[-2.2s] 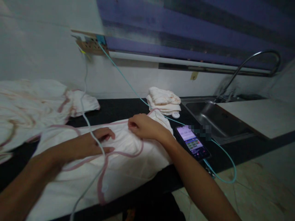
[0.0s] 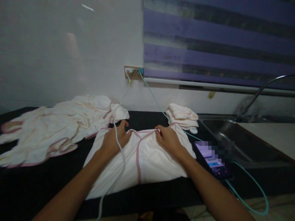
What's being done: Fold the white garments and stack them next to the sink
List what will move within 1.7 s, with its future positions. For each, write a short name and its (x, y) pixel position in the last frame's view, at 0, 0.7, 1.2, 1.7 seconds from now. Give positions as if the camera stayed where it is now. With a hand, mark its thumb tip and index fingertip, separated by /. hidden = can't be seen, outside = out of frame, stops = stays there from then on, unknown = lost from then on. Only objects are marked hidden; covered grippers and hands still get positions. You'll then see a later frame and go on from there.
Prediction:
left hand: (133, 130)/(128, 126) (139, 133)/(131, 135) (138, 136)/(132, 141) (137, 144)/(141, 141)
right hand: (157, 132)/(155, 130) (152, 140)/(153, 138) (148, 143)/(150, 138) (144, 150)/(144, 140)

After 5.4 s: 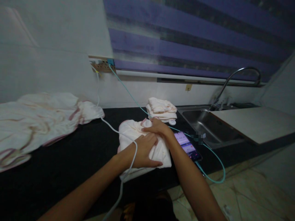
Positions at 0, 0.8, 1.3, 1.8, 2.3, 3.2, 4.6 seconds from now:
white garment with pink trim: (141, 147) (143, 153) (143, 154) (139, 159) stops
right hand: (143, 129)/(149, 124) (150, 119)/(148, 110) (141, 129)/(144, 127) (137, 131)/(135, 125) (139, 131)/(139, 128) (138, 131)/(140, 129) (136, 127)/(138, 125)

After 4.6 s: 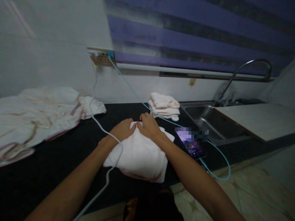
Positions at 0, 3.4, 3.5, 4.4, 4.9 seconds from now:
white garment with pink trim: (141, 153) (134, 125) (137, 126) (169, 96) (163, 99)
left hand: (136, 124)/(133, 127) (123, 114)/(130, 109) (125, 115)/(133, 109) (155, 83)/(156, 87) (156, 86)/(154, 80)
right hand: (138, 122)/(140, 120) (155, 108)/(155, 108) (158, 108)/(159, 107) (178, 76)/(183, 75) (165, 87)/(168, 82)

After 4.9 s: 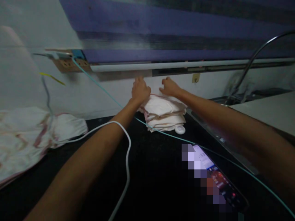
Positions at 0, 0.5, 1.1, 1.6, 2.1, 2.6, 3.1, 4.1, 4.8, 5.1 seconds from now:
crumpled white garment with pink trim: (48, 129) (48, 129) (48, 129) (48, 129) (48, 129) (48, 129) (48, 129) (43, 134) (27, 140) (27, 144)

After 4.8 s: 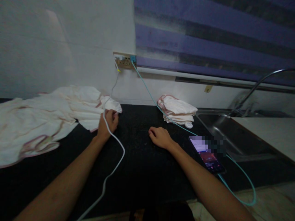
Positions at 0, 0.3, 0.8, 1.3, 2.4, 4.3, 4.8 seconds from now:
plain white garment: (44, 120) (44, 120) (44, 120) (37, 121) (86, 118) (129, 144) (128, 138)
left hand: (117, 114)/(117, 114) (122, 116)/(120, 113) (85, 117)/(75, 119) (69, 117)/(55, 119) (135, 132)/(137, 131) unknown
right hand: (150, 133)/(149, 135) (150, 133)/(149, 135) (151, 133)/(150, 136) (150, 133)/(149, 136) (143, 137)/(142, 129) (142, 137)/(142, 132) (148, 127)/(152, 127)

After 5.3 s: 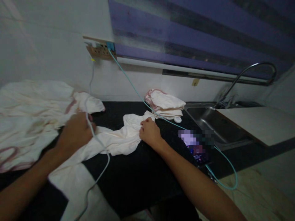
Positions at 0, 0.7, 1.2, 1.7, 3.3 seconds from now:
plain white garment: (106, 142) (101, 138) (99, 136) (95, 132) (101, 135)
right hand: (142, 130)/(141, 126) (141, 127)/(143, 126) (134, 129)/(140, 134) (137, 127)/(141, 126) (136, 127)/(141, 130)

